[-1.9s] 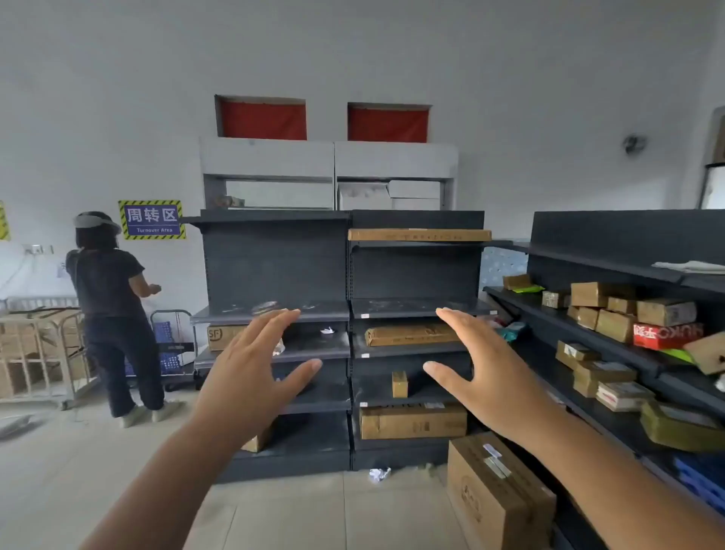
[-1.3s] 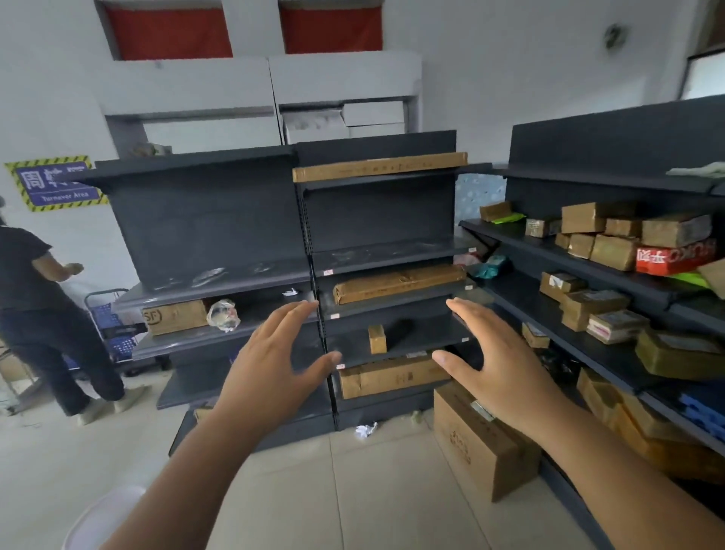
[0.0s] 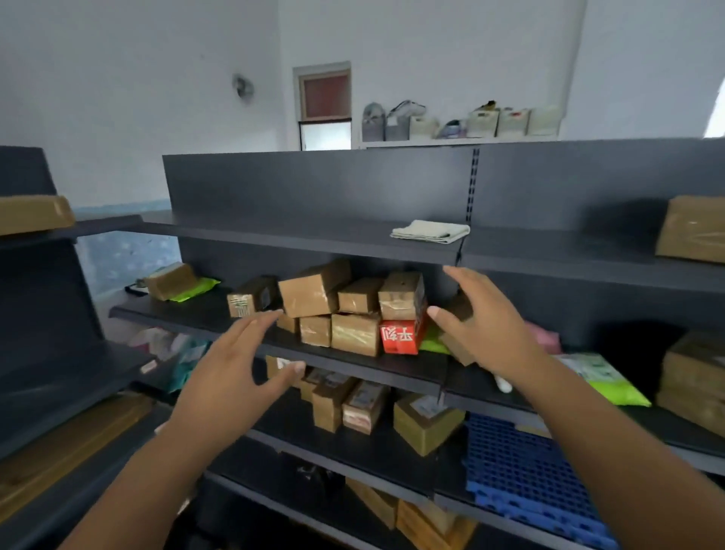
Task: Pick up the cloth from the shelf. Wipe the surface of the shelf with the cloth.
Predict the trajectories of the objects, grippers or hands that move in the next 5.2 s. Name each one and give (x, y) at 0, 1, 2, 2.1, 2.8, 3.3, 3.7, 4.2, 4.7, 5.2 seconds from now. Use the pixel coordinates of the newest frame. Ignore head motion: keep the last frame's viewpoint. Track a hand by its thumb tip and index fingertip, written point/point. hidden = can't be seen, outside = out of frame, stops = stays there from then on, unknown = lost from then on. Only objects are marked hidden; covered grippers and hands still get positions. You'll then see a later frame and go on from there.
beige mesh cleaning cloth: (431, 231) (305, 208) outside outside (86, 367) outside (11, 373) outside outside outside
left hand: (301, 364)/(284, 306) (282, 271)/(266, 245) outside outside outside outside outside outside outside outside
right hand: (431, 311)/(445, 267) (329, 206)/(320, 200) outside outside (77, 386)/(81, 378) outside (5, 384)/(10, 382) outside outside outside

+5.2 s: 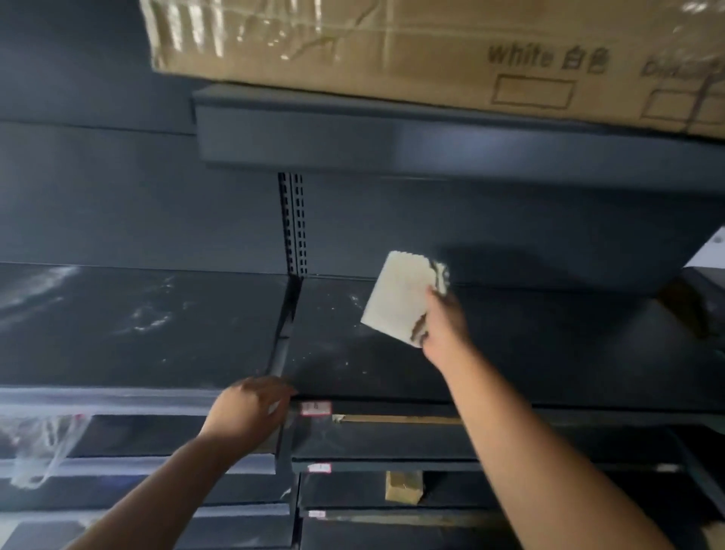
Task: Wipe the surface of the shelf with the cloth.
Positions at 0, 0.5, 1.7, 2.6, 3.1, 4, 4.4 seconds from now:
beige mesh cleaning cloth: (403, 296) (354, 360) (395, 265) (276, 273) (344, 325) (131, 342) (304, 306)
left hand: (281, 399)/(290, 397) (219, 411)/(226, 395) (228, 409)/(230, 389) (217, 421)/(235, 388) (186, 452)/(220, 387) (16, 452)/(50, 401) (23, 438)/(56, 395)
right hand: (427, 288)/(422, 284) (328, 371)/(327, 363) (413, 263)/(411, 257) (294, 269)/(293, 269) (325, 338)/(326, 326) (114, 348)/(124, 340) (313, 310)/(323, 297)

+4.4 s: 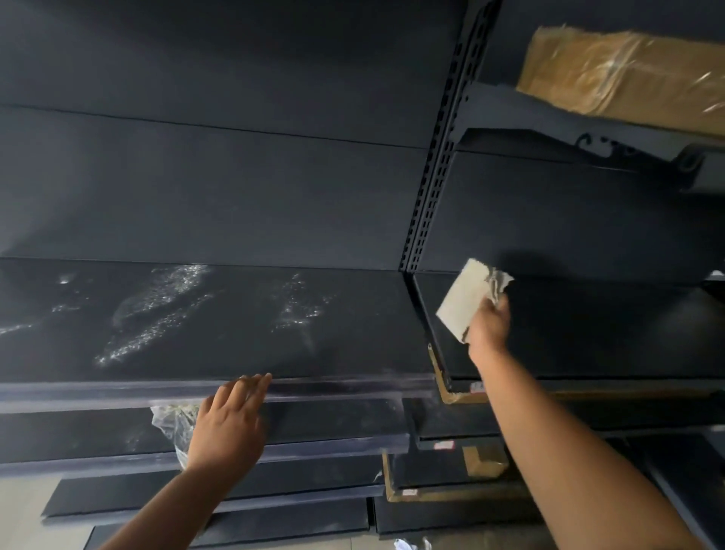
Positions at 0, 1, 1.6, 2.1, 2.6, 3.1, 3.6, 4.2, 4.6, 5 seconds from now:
beige mesh cleaning cloth: (469, 297) (449, 282) (212, 307) (390, 300) (132, 290) (403, 265) (165, 267) (363, 281) (96, 329) (51, 293)
left hand: (259, 421)/(262, 383) (259, 404)/(266, 381) (170, 410)/(195, 380) (148, 409)/(177, 381) (109, 406)/(138, 381) (104, 411)/(136, 383) (106, 397)/(136, 381) (92, 401)/(127, 380) outside/(15, 414) outside
right hand: (484, 300)/(485, 289) (454, 278)/(450, 269) (224, 313)/(219, 305) (390, 312)/(400, 298) (154, 282)/(149, 272) (389, 281)/(399, 273) (175, 275)/(175, 271) (351, 302)/(354, 303) (70, 350)/(76, 336) (72, 289)/(72, 277)

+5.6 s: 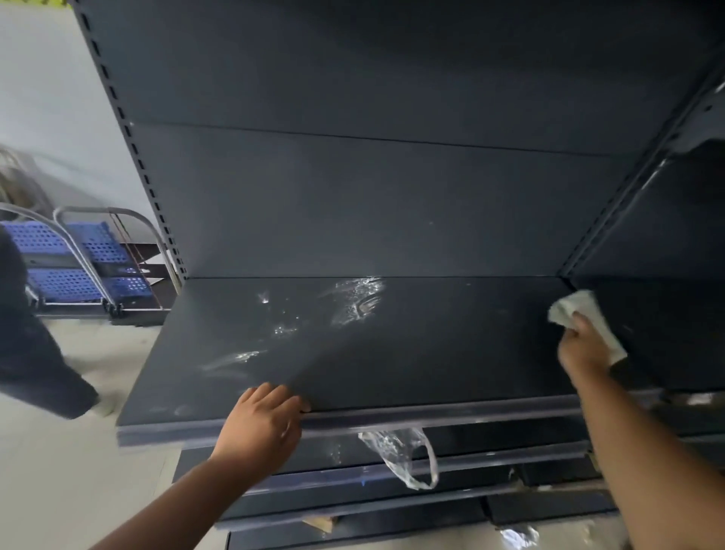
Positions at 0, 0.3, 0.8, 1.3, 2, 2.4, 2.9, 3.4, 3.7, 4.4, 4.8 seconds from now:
beige mesh cleaning cloth: (586, 320) (357, 299) (497, 273) (447, 286) (433, 282) (255, 310) (237, 290) (150, 366) (66, 331) (185, 350) (220, 319)
left hand: (294, 419)/(302, 416) (295, 418)/(305, 414) (293, 410)/(300, 404) (295, 404)/(296, 406) (245, 409)/(253, 398) (175, 456)/(190, 447) (160, 471)/(181, 464) (135, 514)/(152, 515) (141, 487)/(156, 483) (148, 493)/(164, 491) (151, 474)/(170, 471)
right hand: (573, 331)/(574, 318) (347, 316)/(338, 305) (515, 279)/(513, 264) (431, 298)/(425, 290) (447, 286)/(448, 273) (248, 336)/(240, 325) (258, 285)/(253, 267) (135, 391)/(132, 376) (121, 329)/(100, 315) (171, 371)/(168, 358) (255, 317)/(251, 302)

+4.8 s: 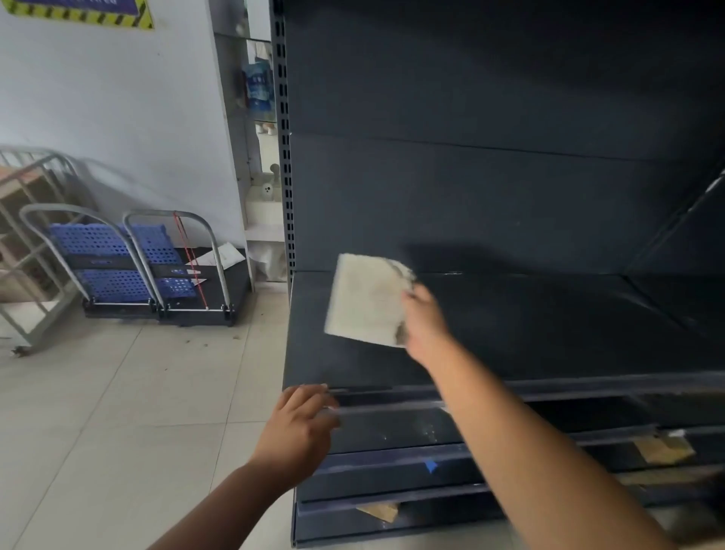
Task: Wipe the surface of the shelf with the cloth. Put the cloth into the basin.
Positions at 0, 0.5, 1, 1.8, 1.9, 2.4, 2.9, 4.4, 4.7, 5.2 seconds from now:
beige mesh cleaning cloth: (368, 299) (361, 337) (409, 278) (305, 294) (375, 283) (538, 284) (268, 287) (396, 272) (498, 258) (313, 311)
left hand: (325, 429)/(338, 428) (339, 413)/(347, 401) (324, 425)/(339, 411) (332, 382)/(338, 378) (338, 368)/(339, 372) (358, 360)/(354, 353) (352, 367)/(348, 359) (433, 351)/(428, 353) (408, 353)/(401, 353) (329, 383)/(329, 383)
right hand: (401, 297)/(393, 285) (366, 355)/(350, 346) (427, 269)/(421, 261) (332, 280)/(323, 278) (399, 272)/(392, 271) (524, 288)/(520, 282) (297, 272)/(284, 275) (419, 272)/(406, 266) (525, 258)/(518, 246) (326, 329)/(313, 320)

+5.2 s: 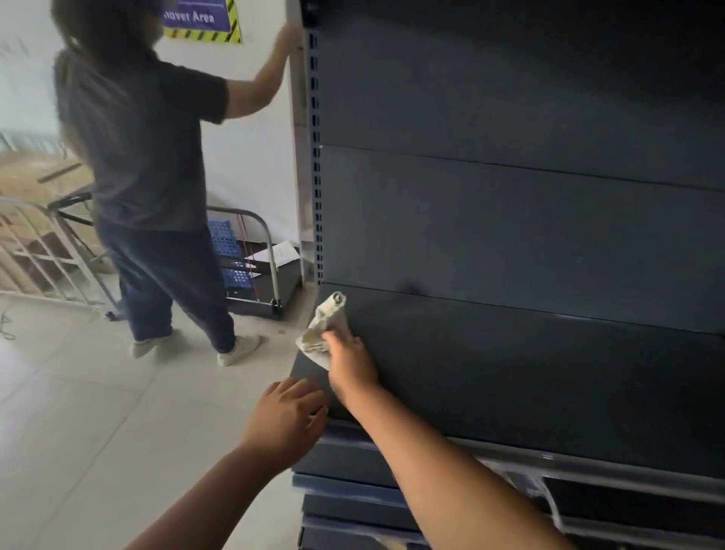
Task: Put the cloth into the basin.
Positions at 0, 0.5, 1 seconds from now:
beige mesh cleaning cloth: (324, 330) (188, 402) outside
left hand: (323, 412)/(324, 411) (146, 405)/(155, 411) outside
right hand: (334, 351)/(324, 338) (212, 374)/(192, 365) (197, 504)/(184, 505)

